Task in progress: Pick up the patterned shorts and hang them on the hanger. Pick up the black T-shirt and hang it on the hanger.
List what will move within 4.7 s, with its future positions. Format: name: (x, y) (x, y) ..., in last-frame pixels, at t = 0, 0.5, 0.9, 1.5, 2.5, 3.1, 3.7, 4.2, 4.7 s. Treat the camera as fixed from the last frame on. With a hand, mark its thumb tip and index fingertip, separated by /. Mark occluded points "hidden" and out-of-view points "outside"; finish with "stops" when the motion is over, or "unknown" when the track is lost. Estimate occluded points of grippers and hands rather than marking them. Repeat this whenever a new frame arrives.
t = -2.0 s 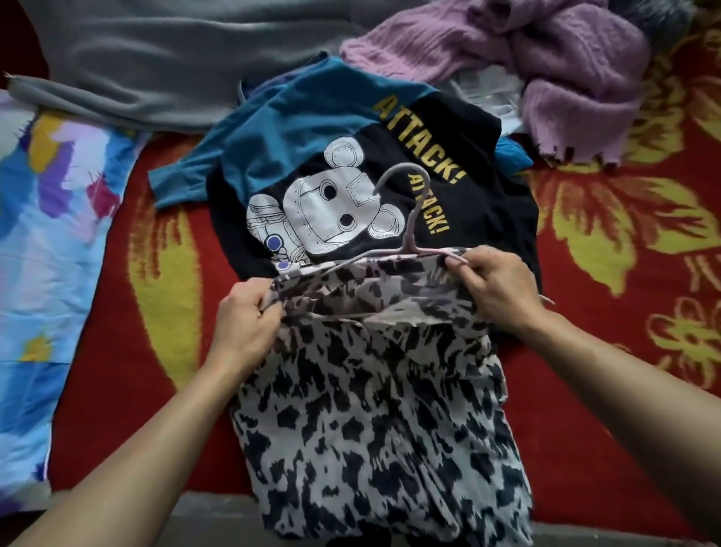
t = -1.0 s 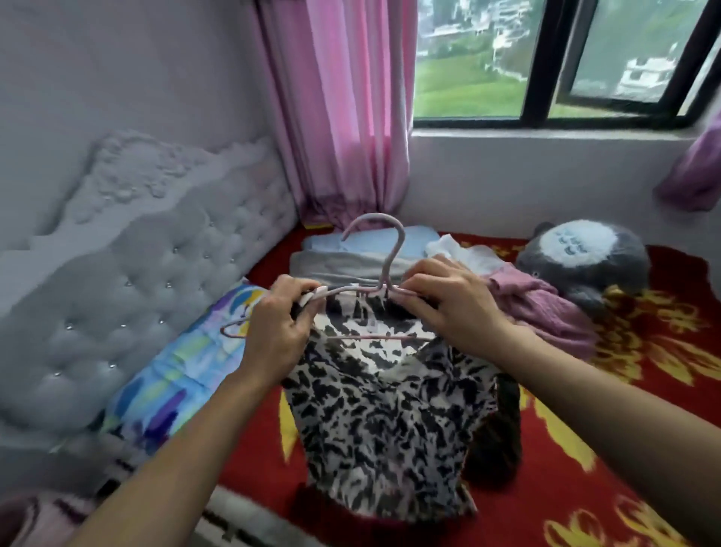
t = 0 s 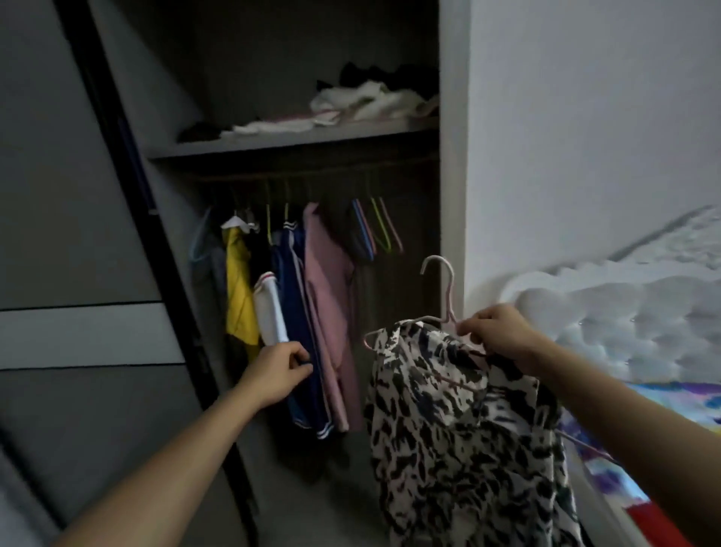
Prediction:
black and white patterned shorts: (467, 445) (350, 346) (342, 284) (331, 260) (320, 272) (320, 272) (320, 272) hidden hidden
pale pink hanger: (448, 327) (344, 243) (316, 204) (302, 197) (305, 196) (305, 196) hidden hidden hidden
blue hanger: (363, 226) (363, 226) (363, 226) (363, 226) (358, 210) (335, 200) (396, 349) (561, 469) outside
left hand: (312, 367)/(308, 364) (261, 313)/(260, 310) (273, 251)/(273, 249) (272, 212)/(274, 207) (360, 225)/(363, 227) (329, 206)/(331, 208) (382, 353)/(382, 359) (554, 452)/(547, 451) outside
right hand: (459, 330)/(464, 343) (368, 242)/(360, 242) (336, 206)/(328, 205) (326, 206)/(324, 208) (410, 260)/(405, 264) (388, 245)/(385, 250) (486, 357)/(480, 359) outside outside

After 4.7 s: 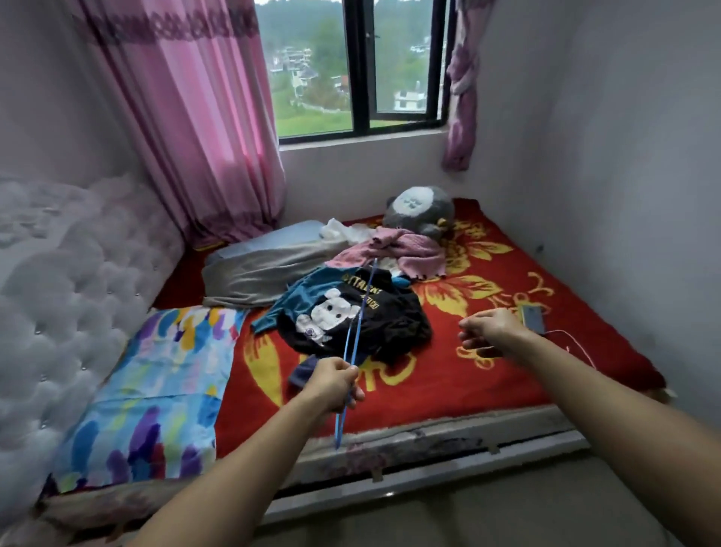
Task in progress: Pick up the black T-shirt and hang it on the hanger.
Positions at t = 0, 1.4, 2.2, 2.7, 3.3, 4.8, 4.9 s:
black and teal printed T-shirt: (349, 314) (349, 314) (349, 317) (356, 330) (357, 341) (366, 300) (370, 301)
blue hanger: (353, 344) (476, 333) stops
left hand: (354, 368)/(355, 378) (449, 329)/(443, 328) (364, 343)/(368, 341) (384, 296)/(384, 290) (367, 319)/(359, 292) (304, 208)/(304, 220) (298, 187)/(297, 205)
right hand: (462, 323)/(461, 330) (492, 318)/(490, 317) (395, 310)/(407, 320) (420, 353)/(423, 350) (405, 333)/(408, 325) (413, 205)/(413, 214) (416, 177)/(415, 187)

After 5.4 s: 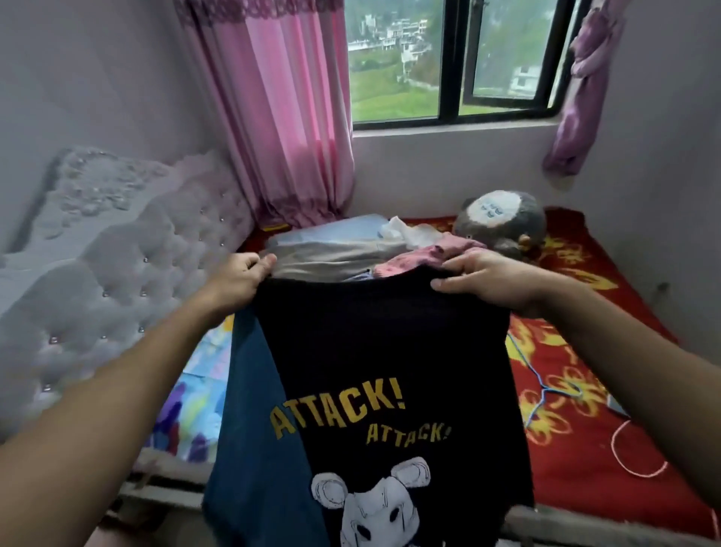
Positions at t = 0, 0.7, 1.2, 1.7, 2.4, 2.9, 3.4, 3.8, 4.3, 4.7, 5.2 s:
black and teal printed T-shirt: (372, 417) (407, 359) (414, 387) (410, 400) (405, 370) (400, 357) (396, 361) stops
blue hanger: (539, 391) (539, 391) (535, 389) (516, 364) (451, 337) (420, 345) (403, 359) (388, 341) (382, 351) (365, 345) (387, 362)
left hand: (275, 255)/(264, 279) (365, 322)/(368, 323) (385, 380)/(381, 387) (371, 416)/(369, 411) (372, 345)/(371, 350) (384, 337)/(377, 345) (384, 351)/(387, 353) (386, 336)/(367, 347) (382, 341)/(359, 357) (372, 333)/(358, 349) (393, 359)/(389, 358)
right hand: (432, 287)/(422, 292) (454, 327)/(453, 327) (505, 394)/(519, 396) (515, 363)/(514, 359) (440, 320)/(445, 327) (411, 333)/(415, 338) (393, 348)/(394, 348) (408, 395)/(420, 400) (448, 384)/(470, 372) (448, 371)/(441, 363) (421, 359)/(418, 354)

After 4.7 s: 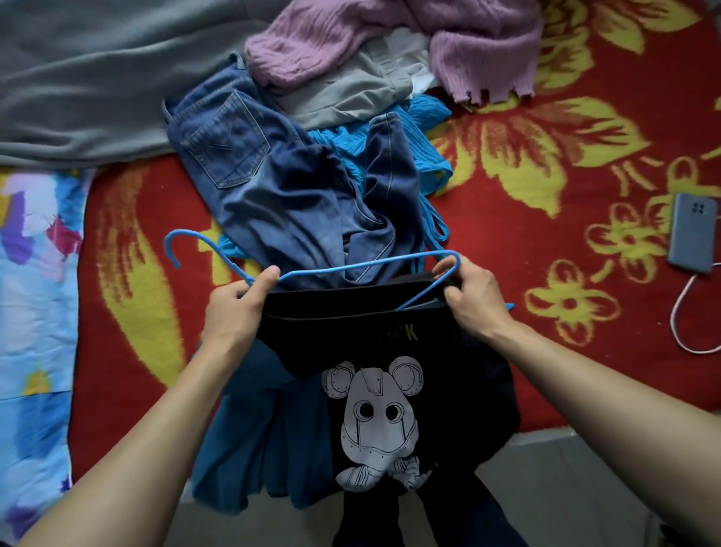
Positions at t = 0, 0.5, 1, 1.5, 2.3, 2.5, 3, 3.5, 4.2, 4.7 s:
blue hanger: (270, 284) (330, 296) (371, 262) (361, 248) hidden hidden hidden hidden hidden hidden
left hand: (278, 265)/(258, 307) (343, 303)/(333, 301) (257, 312)/(279, 304) (287, 271)/(282, 278) unknown
right hand: (453, 290)/(437, 275) (406, 297)/(395, 282) (412, 261)/(419, 265) (397, 263)/(416, 267) unknown

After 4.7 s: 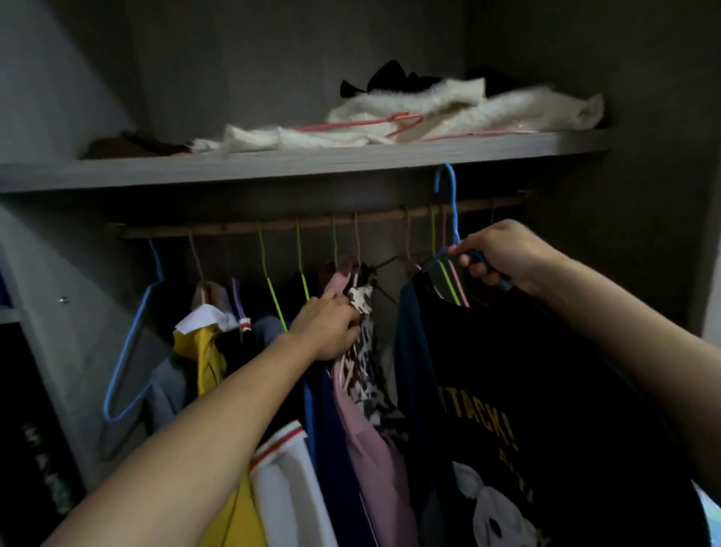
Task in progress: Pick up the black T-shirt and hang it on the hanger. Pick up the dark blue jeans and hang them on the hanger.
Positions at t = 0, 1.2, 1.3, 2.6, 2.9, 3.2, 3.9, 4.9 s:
black and teal printed T-shirt: (518, 417) (413, 412) (420, 424) (434, 436) (434, 436) (434, 436) hidden hidden
blue hanger: (455, 250) (404, 272) (409, 277) (401, 277) (401, 277) (401, 277) hidden hidden
salmon pink hanger: (411, 257) (411, 257) (411, 257) (443, 264) (455, 310) (552, 463) outside outside
left hand: (362, 324)/(354, 324) (326, 311)/(330, 302) (341, 307)/(342, 303) (442, 255)/(459, 263) (458, 296)/(474, 318) (592, 486)/(619, 523) unknown
right hand: (459, 249)/(454, 258) (405, 282)/(415, 304) (425, 290)/(430, 312) (592, 397)/(579, 399) (614, 410)/(600, 413) outside unknown

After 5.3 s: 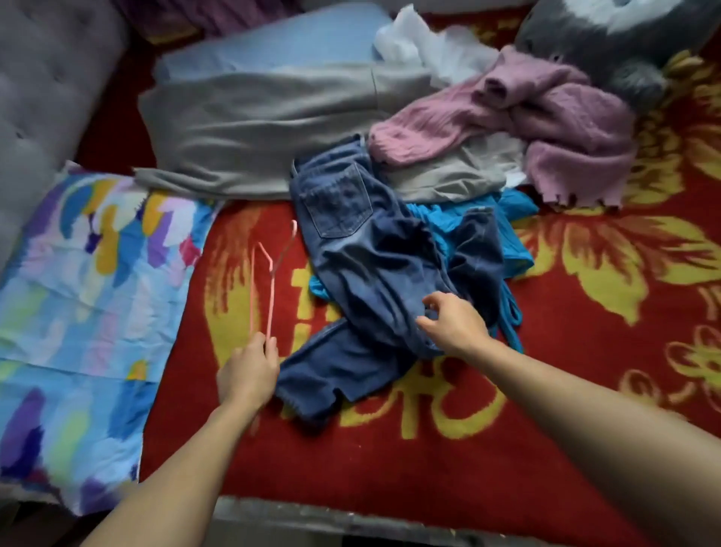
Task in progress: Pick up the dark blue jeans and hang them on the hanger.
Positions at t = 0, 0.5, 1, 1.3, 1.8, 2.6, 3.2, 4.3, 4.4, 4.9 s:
salmon pink hanger: (266, 299) (283, 322) (289, 328) stops
dark blue jeans: (383, 276) (389, 278) (462, 354) (463, 356) (486, 359) (478, 362) (577, 396) hidden hidden hidden
left hand: (271, 337)/(264, 349) (300, 356)/(289, 355) (395, 313)/(373, 303) (406, 315)/(410, 306) (445, 328)/(466, 313) (438, 288)/(433, 285) (500, 336)/(510, 321) unknown
right hand: (419, 318)/(426, 307) (463, 295)/(461, 295) (559, 432)/(551, 415) (440, 363)/(451, 327) (548, 345)/(544, 356) (468, 352)/(479, 311) outside/(631, 312) unknown

